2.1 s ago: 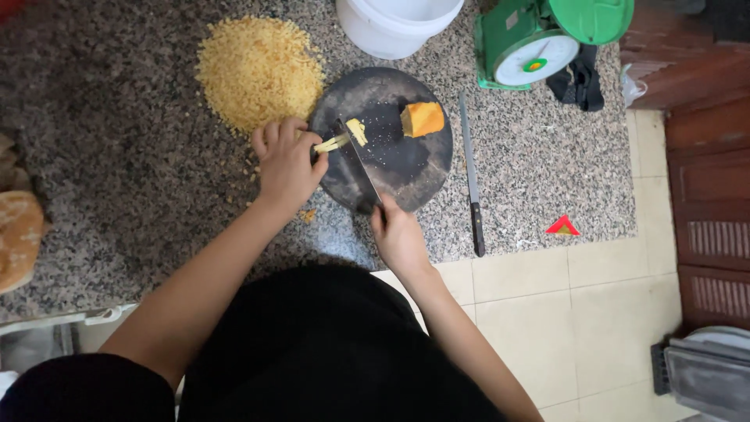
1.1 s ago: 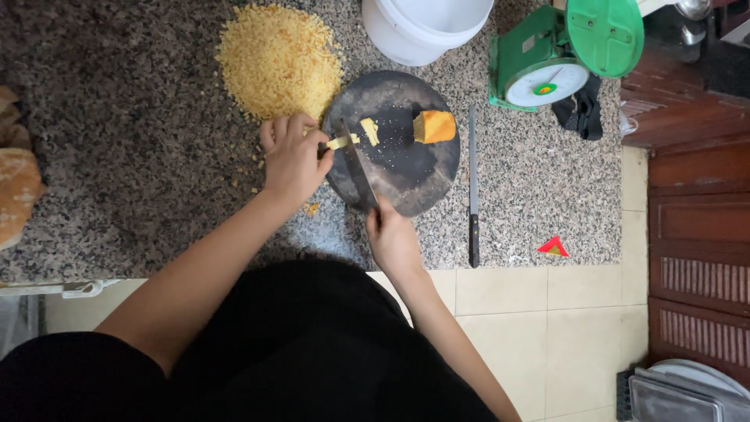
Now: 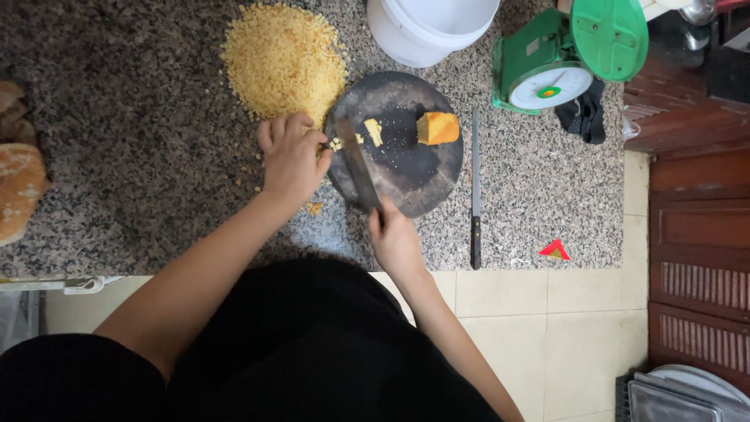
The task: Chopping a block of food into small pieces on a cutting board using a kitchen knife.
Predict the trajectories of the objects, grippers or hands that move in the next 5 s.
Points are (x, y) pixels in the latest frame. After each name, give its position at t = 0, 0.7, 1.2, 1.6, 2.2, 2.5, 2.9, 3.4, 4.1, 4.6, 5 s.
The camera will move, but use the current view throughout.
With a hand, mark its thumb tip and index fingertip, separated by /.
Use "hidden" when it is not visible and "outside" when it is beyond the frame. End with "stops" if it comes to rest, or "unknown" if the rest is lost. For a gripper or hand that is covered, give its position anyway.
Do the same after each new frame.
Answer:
cleaver with black handle: (362, 179) (349, 173) (400, 178) (415, 187) (398, 176) (389, 168) (388, 170) (385, 170) (380, 168) (377, 166) (404, 172)
bunch of pale yellow cake strips: (337, 143) (319, 146) hidden hidden hidden hidden hidden hidden hidden hidden hidden
bunch of pale yellow cake strips: (374, 131) (374, 131) (374, 131) (391, 132) (377, 133) (372, 134) (372, 135) (373, 133) (369, 132) (370, 133) (379, 136)
left hand: (328, 154)/(322, 143) (295, 119)/(291, 110) (350, 125)/(351, 113) (379, 134)/(391, 119) (368, 143)/(364, 124) (364, 144)/(361, 130) (363, 145)/(360, 129) (362, 143)/(358, 130) (360, 142)/(357, 130) (358, 144)/(354, 130) (336, 145)/(330, 130)
right hand: (374, 211)/(373, 199) (365, 211)/(365, 191) (406, 214)/(406, 205) (420, 222)/(420, 210) (407, 210)/(411, 185) (399, 199)/(403, 177) (401, 203)/(403, 180) (398, 201)/(400, 179) (392, 199)/(396, 174) (390, 199)/(393, 177) (411, 203)/(415, 181)

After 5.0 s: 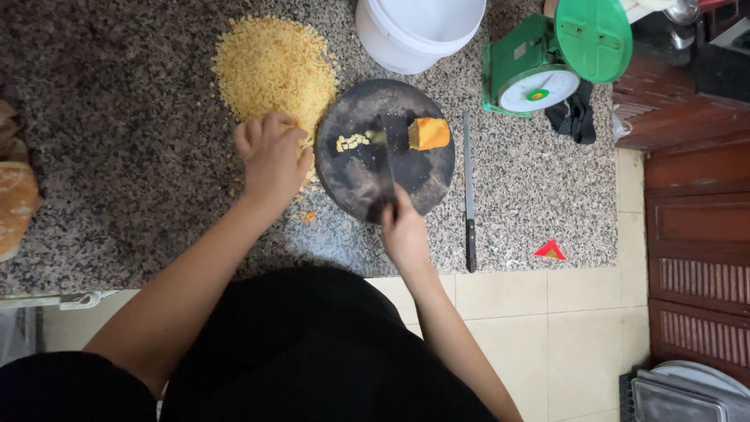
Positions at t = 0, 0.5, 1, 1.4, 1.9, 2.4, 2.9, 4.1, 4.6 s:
cleaver with black handle: (386, 176) (377, 189) (535, 200) (547, 174) (522, 174) stops
long thin bread knife: (469, 192) (469, 192) (469, 192) (469, 192) (478, 175) (424, 134) (419, 139) (456, 149) (401, 146)
orange-crusted cake block: (429, 134) (429, 134) (429, 134) (429, 134) (429, 134) (424, 108) (422, 107) (404, 120) (345, 137)
left hand: (310, 154)/(302, 140) (316, 134)/(315, 118) (424, 147)/(435, 121) (423, 140)/(424, 106) (418, 136)/(416, 104) (411, 125)/(410, 89) (411, 125)/(413, 85) (398, 139)/(408, 99) (332, 124)/(379, 147)
right hand: (389, 205)/(392, 183) (378, 220)/(378, 196) (490, 228)/(507, 215) (499, 202)/(513, 187) (482, 218)/(493, 206) (432, 205)/(439, 186) (425, 211)/(432, 190) (440, 216)/(447, 201) (416, 214)/(420, 194)

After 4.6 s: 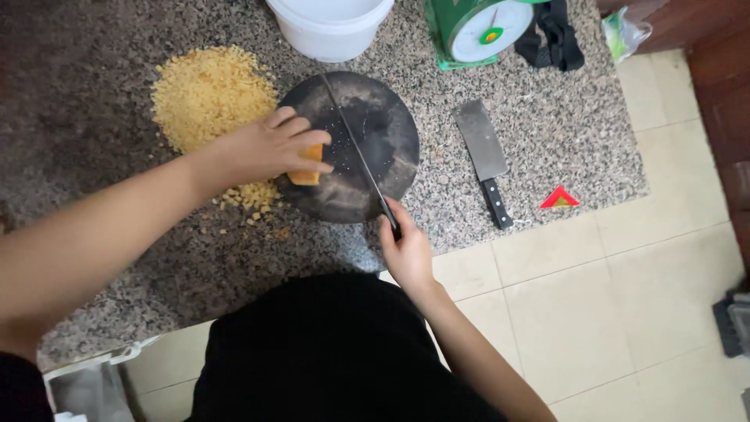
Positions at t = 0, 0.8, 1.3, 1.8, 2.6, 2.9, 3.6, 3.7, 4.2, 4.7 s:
long thin bread knife: (361, 157) (347, 161) (329, 179) (338, 181) (319, 169) (325, 177) (319, 173) (329, 183) (290, 154) (307, 172)
orange-crusted cake block: (306, 163) (309, 165) (311, 156) (305, 159) (303, 155) (299, 156) (298, 156) (297, 156) (292, 154) (290, 154)
left hand: (280, 156)/(329, 166) (297, 194)/(275, 149) (301, 173)/(271, 148) (295, 174)/(269, 158) (292, 173)/(269, 151) (290, 173)/(265, 152) stops
right hand: (385, 220)/(386, 200) (373, 221)/(373, 196) (364, 231)/(359, 205) (378, 231)/(370, 207) (355, 212)/(346, 189) (366, 226)/(359, 203) (360, 220)/(351, 198) (373, 230)/(362, 208) (340, 205)/(332, 184) (352, 218)/(344, 197)

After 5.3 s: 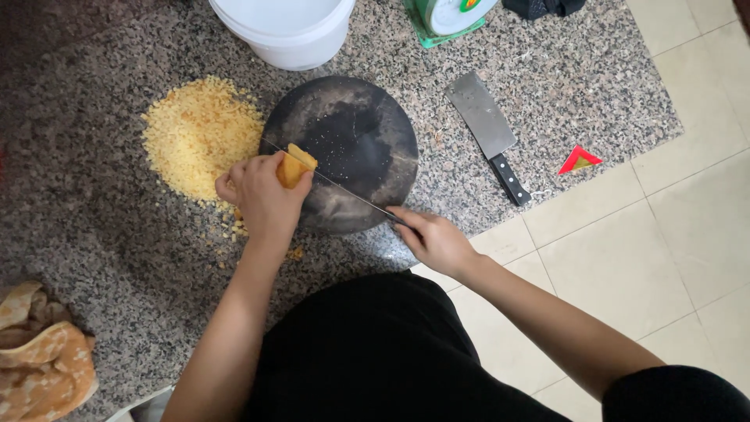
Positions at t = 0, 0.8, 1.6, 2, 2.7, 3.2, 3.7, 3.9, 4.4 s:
long thin bread knife: (343, 189) (331, 182) (364, 196) (332, 179) (337, 185) (308, 170) (334, 185) (315, 178) (327, 187)
left hand: (310, 175)/(282, 156) (310, 172)/(282, 152) (313, 173)/(276, 150) (310, 172)/(278, 151) (301, 173)/(278, 156) (299, 174)/(277, 157) stops
right hand: (398, 230)/(387, 208) (386, 226)/(378, 204) (425, 243)/(415, 220) (392, 229)/(377, 203) (396, 234)/(379, 209) (367, 215)/(349, 189) (393, 230)/(376, 207) (373, 221)/(356, 197) (386, 232)/(371, 210)

